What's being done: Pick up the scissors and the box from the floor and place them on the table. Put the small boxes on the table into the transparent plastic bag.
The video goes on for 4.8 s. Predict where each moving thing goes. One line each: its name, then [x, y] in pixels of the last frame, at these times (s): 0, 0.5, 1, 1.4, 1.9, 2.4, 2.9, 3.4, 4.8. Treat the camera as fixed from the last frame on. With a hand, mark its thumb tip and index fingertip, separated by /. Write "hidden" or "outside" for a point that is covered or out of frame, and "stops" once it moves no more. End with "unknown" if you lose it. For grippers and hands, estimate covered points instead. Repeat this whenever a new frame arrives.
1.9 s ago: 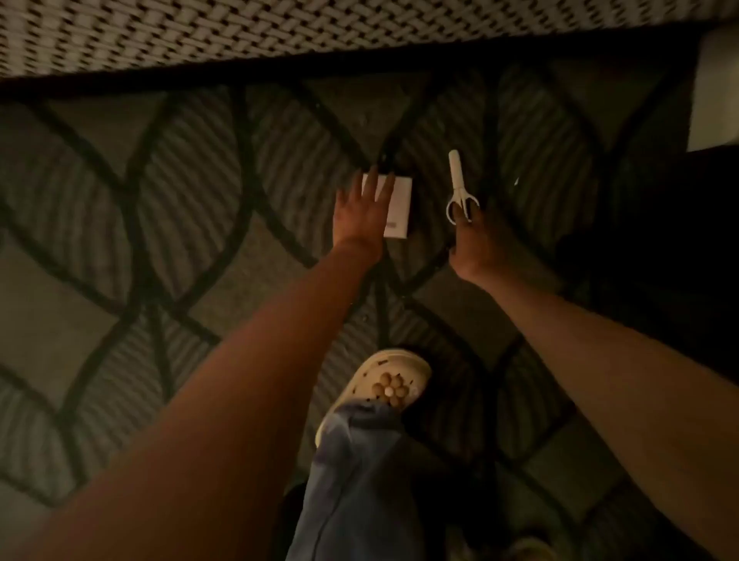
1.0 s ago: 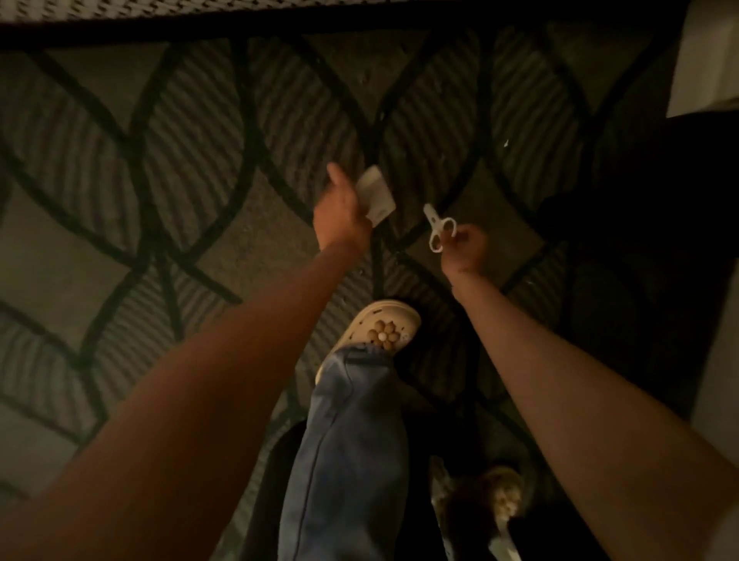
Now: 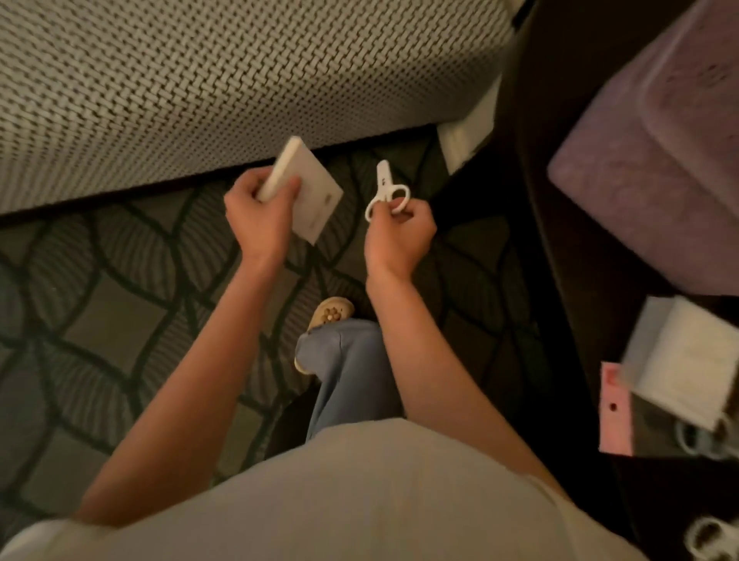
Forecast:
small white scissors: [387, 191] [494, 294] outside outside outside outside outside stops
small white box: [303, 191] [387, 266] [672, 364] outside outside outside outside outside outside
left hand: [295, 175]/[285, 173] [381, 252]/[371, 240] [732, 356]/[680, 321] outside outside outside outside outside outside
right hand: [383, 203]/[387, 200] [497, 314]/[520, 329] outside outside outside outside outside outside outside

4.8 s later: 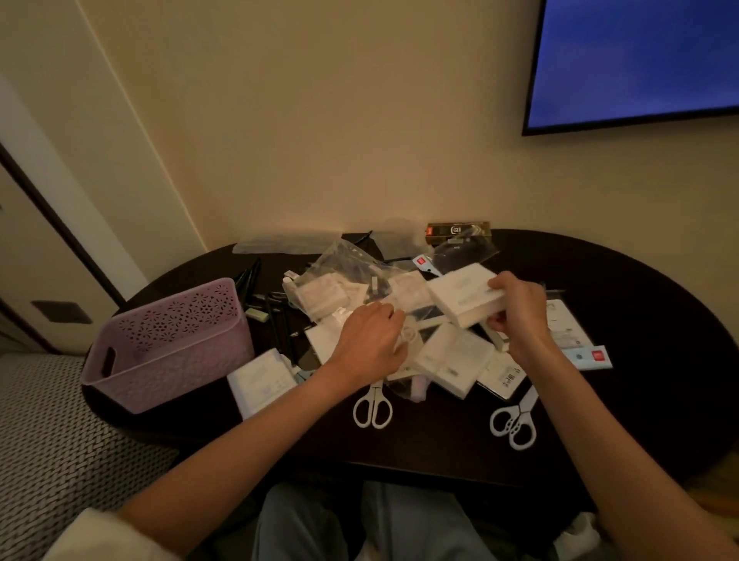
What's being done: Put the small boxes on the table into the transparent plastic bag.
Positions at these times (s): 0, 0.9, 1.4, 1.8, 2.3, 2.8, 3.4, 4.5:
small white box: [466, 294] [364, 313] [384, 278] [366, 283] [313, 276] [292, 281] [284, 288] [284, 292]
transparent plastic bag: [352, 283] [342, 267] [343, 272] [332, 273] [329, 277] [322, 283] [314, 278] [306, 278]
left hand: [408, 340]/[397, 330] [298, 303]/[320, 281] [305, 312]/[330, 282] [295, 306]/[323, 259] [281, 302]/[306, 249] [270, 299]/[295, 244] [264, 288]/[282, 237] [256, 288]/[275, 240]
right hand: [491, 279]/[488, 284] [374, 299]/[378, 283] [362, 292]/[370, 280] [344, 299]/[350, 288] [307, 284]/[310, 275] [298, 302]/[287, 279] [306, 280]/[295, 280] [327, 344]/[351, 319]

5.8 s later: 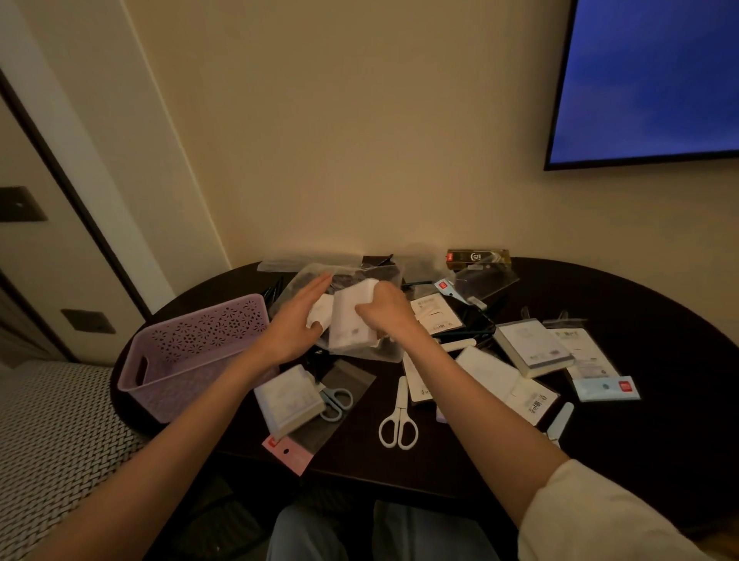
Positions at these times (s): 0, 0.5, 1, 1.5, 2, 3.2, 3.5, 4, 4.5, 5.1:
small white box: [354, 316] [327, 302] [316, 302] [318, 313] [315, 311] [316, 309] [316, 306] hidden hidden hidden
thick small white box: [290, 400] [290, 400] [290, 400] [290, 400] [284, 402] [308, 405] [342, 347] [325, 298] [312, 303] [292, 289]
transparent plastic bag: [341, 307] [345, 304] [339, 305] [334, 311] [341, 313] [340, 308] [338, 289] [332, 304] [330, 303] [319, 284]
left hand: [317, 325]/[329, 274] [307, 325]/[324, 275] [300, 313]/[317, 264] [304, 325]/[321, 275] [300, 313]/[317, 268] [298, 311]/[316, 269] [302, 316]/[317, 272] [297, 317]/[314, 269] [290, 313]/[312, 267] [270, 290]/[290, 246]
right hand: [363, 306]/[367, 305] [332, 300]/[332, 294] [327, 307]/[333, 293] [346, 304]/[339, 303] [304, 419]/[289, 370] [330, 435]/[303, 364] [359, 380]/[333, 309] [328, 328]/[347, 295] [313, 321]/[328, 297] [286, 305]/[305, 291]

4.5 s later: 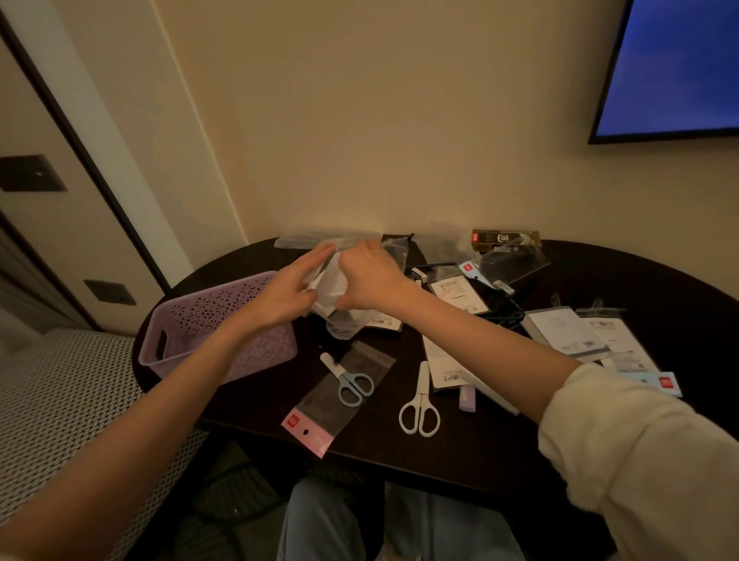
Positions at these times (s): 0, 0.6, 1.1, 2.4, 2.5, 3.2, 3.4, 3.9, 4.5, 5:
thick small white box: [333, 283] [312, 266] [310, 270] [319, 274] [319, 273] [319, 268] [321, 269] [330, 272] [338, 284] [332, 282]
small white box with pastel print: [370, 297] [370, 297] [370, 297] [370, 297] [372, 293] [365, 292] [370, 281] [401, 196] [370, 291] [353, 303]
transparent plastic bag: [352, 283] [340, 263] [333, 261] [337, 270] [337, 268] [335, 264] [337, 266] [355, 283] [342, 292] [343, 293]
left hand: [310, 293]/[333, 246] [290, 269]/[311, 222] [286, 268]/[310, 225] [293, 266]/[310, 221] [291, 265]/[309, 220] [291, 254]/[310, 212] [296, 254]/[315, 212] [320, 272]/[331, 224] [324, 312]/[348, 252] [318, 312]/[344, 253]
right hand: [334, 302]/[350, 277] [305, 284]/[325, 270] [301, 280]/[327, 269] [394, 295]/[391, 279] [384, 315]/[384, 279] [374, 308]/[366, 274] [378, 300]/[379, 266] [394, 219]/[426, 163] [365, 307]/[386, 266] [342, 314]/[367, 290]

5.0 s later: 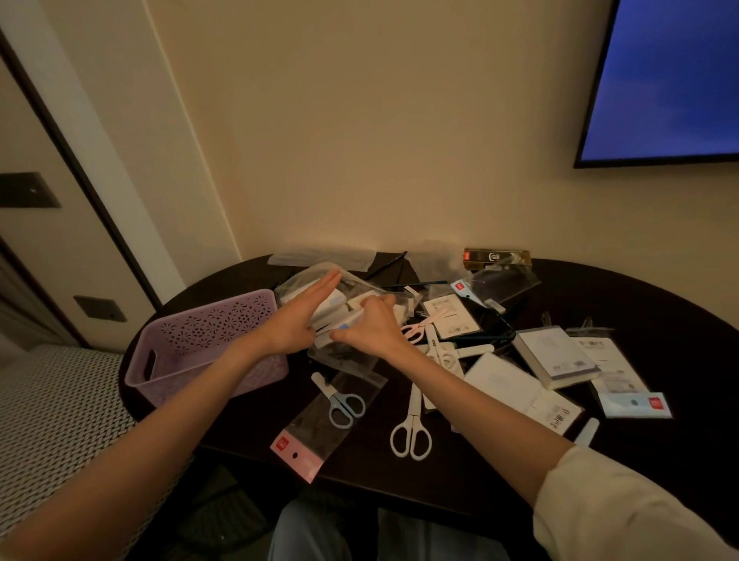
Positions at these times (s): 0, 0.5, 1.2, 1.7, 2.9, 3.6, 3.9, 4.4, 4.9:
small white box with pastel print: [344, 323] [333, 320] [356, 338] [356, 338] [356, 338] [356, 338] hidden hidden hidden
small white box: [500, 386] [500, 386] [500, 386] [500, 407] [402, 376] [393, 348] [375, 334] [354, 330] [349, 335]
transparent plastic bag: [335, 312] [335, 311] [342, 322] [346, 323] [338, 320] stops
left hand: [310, 331]/[336, 272] [312, 331]/[333, 272] [338, 347]/[361, 291] [338, 346]/[360, 292] [370, 366]/[373, 373] [352, 348]/[336, 340] [342, 340]/[334, 332] [339, 337]/[337, 334] [342, 339]/[341, 335]
right hand: [333, 334]/[359, 310] [335, 329]/[347, 312] [454, 323]/[445, 315] [472, 418]/[480, 353] [378, 392]/[411, 312] [405, 331]/[414, 330] [391, 324]/[396, 327] [365, 327]/[374, 324] [360, 332]/[367, 347]

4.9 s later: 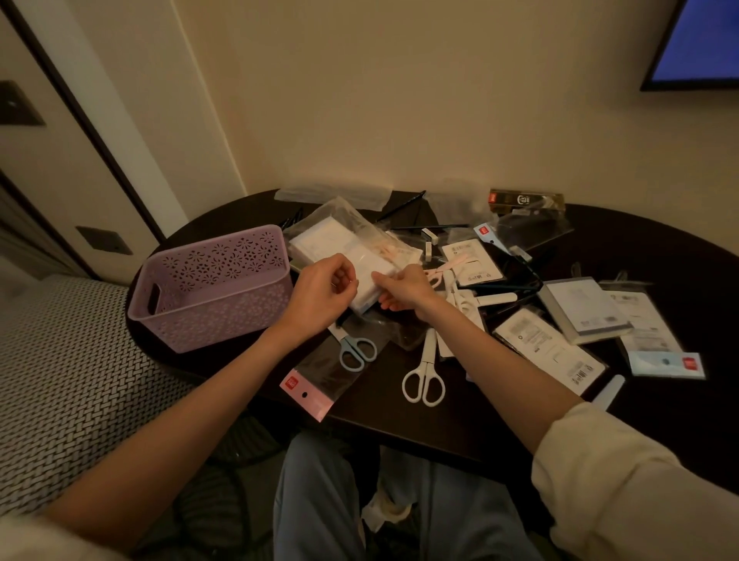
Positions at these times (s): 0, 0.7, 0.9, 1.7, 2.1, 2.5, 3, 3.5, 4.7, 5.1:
small white box: [584, 309] [582, 307] [581, 305] [428, 292] [424, 309] [402, 300] [377, 269] [358, 262] [357, 271] [357, 271]
left hand: [356, 282]/[355, 277] [405, 279]/[404, 263] [414, 283]/[415, 267] [405, 283]/[406, 278] [381, 265]/[380, 262] [357, 296]/[344, 285] [360, 292]/[346, 283] [346, 287]/[343, 288] [396, 365]/[385, 332] [370, 321]/[373, 322]
right hand: [374, 275]/[381, 291] [536, 313]/[583, 287] [540, 313]/[590, 286] [399, 323]/[429, 245] [437, 292]/[428, 293] [425, 288]/[422, 282] [392, 273]/[404, 266] [370, 265]/[375, 263] [470, 266]/[430, 267] [450, 276]/[432, 274]

